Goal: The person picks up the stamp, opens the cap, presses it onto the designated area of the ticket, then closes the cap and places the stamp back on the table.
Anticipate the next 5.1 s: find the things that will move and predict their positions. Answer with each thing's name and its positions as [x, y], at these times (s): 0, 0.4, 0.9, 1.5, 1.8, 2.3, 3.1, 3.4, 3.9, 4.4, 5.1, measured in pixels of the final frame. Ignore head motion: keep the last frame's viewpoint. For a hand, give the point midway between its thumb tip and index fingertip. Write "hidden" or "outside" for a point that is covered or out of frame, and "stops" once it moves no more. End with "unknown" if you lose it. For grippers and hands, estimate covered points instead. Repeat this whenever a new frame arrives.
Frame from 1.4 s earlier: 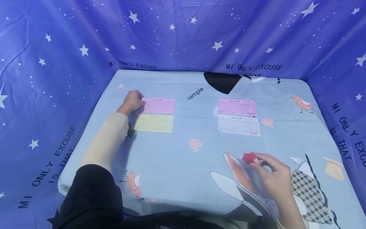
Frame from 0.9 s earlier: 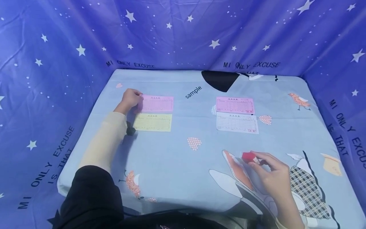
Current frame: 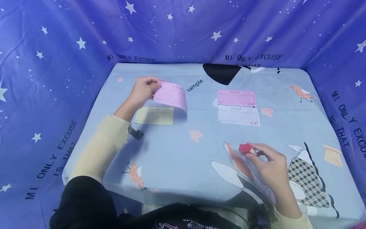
red stamp: [246, 149] [246, 149] [237, 149] [215, 149] stops
pink ticket: [170, 96] [196, 118] [199, 141] stops
left hand: [165, 83] [193, 103] [187, 128] [184, 135] [184, 136] [184, 135] [183, 136] [183, 136] [183, 136] stops
right hand: [251, 151] [251, 151] [242, 150] [219, 149] [217, 149] stops

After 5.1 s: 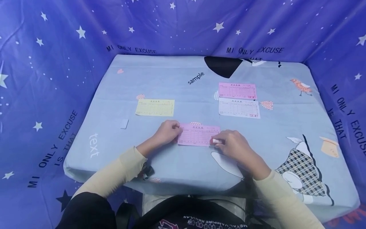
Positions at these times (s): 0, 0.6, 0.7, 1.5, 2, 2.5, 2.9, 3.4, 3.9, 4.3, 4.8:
red stamp: [215, 141] [229, 134] [233, 135] [246, 137] [245, 133] [240, 133] stops
pink ticket: [199, 135] [197, 121] [198, 114] [201, 86] [199, 88] stops
yellow ticket: [155, 107] [155, 107] [155, 107] [155, 107] [155, 107] [155, 107] [155, 107] [153, 105] [152, 106] [163, 104] [191, 122]
left hand: [184, 131] [181, 115] [181, 109] [187, 81] [186, 82] [168, 87] [142, 96] [140, 102] [144, 98] [155, 93] [178, 112]
right hand: [217, 143] [233, 135] [236, 135] [250, 138] [249, 135] [244, 135] stops

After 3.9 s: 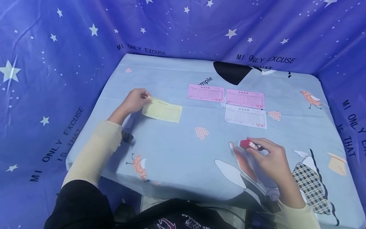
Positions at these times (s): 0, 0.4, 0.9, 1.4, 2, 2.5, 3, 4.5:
red stamp: [246, 144] [247, 144] [246, 145] [228, 148] [219, 147] stops
yellow ticket: [162, 110] [176, 110] [201, 128] [204, 141] stops
left hand: [152, 99] [163, 95] [185, 116] [190, 132] stops
right hand: [251, 146] [252, 146] [251, 146] [231, 149] [222, 149] stops

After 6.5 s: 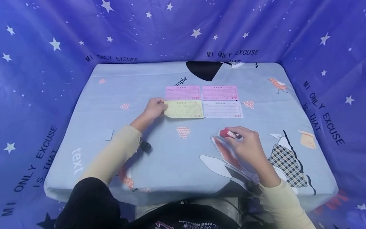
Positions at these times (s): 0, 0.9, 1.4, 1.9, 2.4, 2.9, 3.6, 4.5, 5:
red stamp: [226, 134] [227, 133] [222, 134] [215, 136] [215, 135] [216, 135] [212, 131] stops
small translucent stamp cap: [109, 135] [109, 135] hidden hidden hidden hidden [167, 127] [190, 129] [191, 129]
left hand: [168, 107] [168, 102] [147, 102] [108, 110] [109, 129] [114, 134] [175, 129] [198, 131] [200, 131]
right hand: [229, 134] [230, 134] [225, 135] [219, 136] [219, 136] [220, 136] [214, 133] [211, 128] [212, 129]

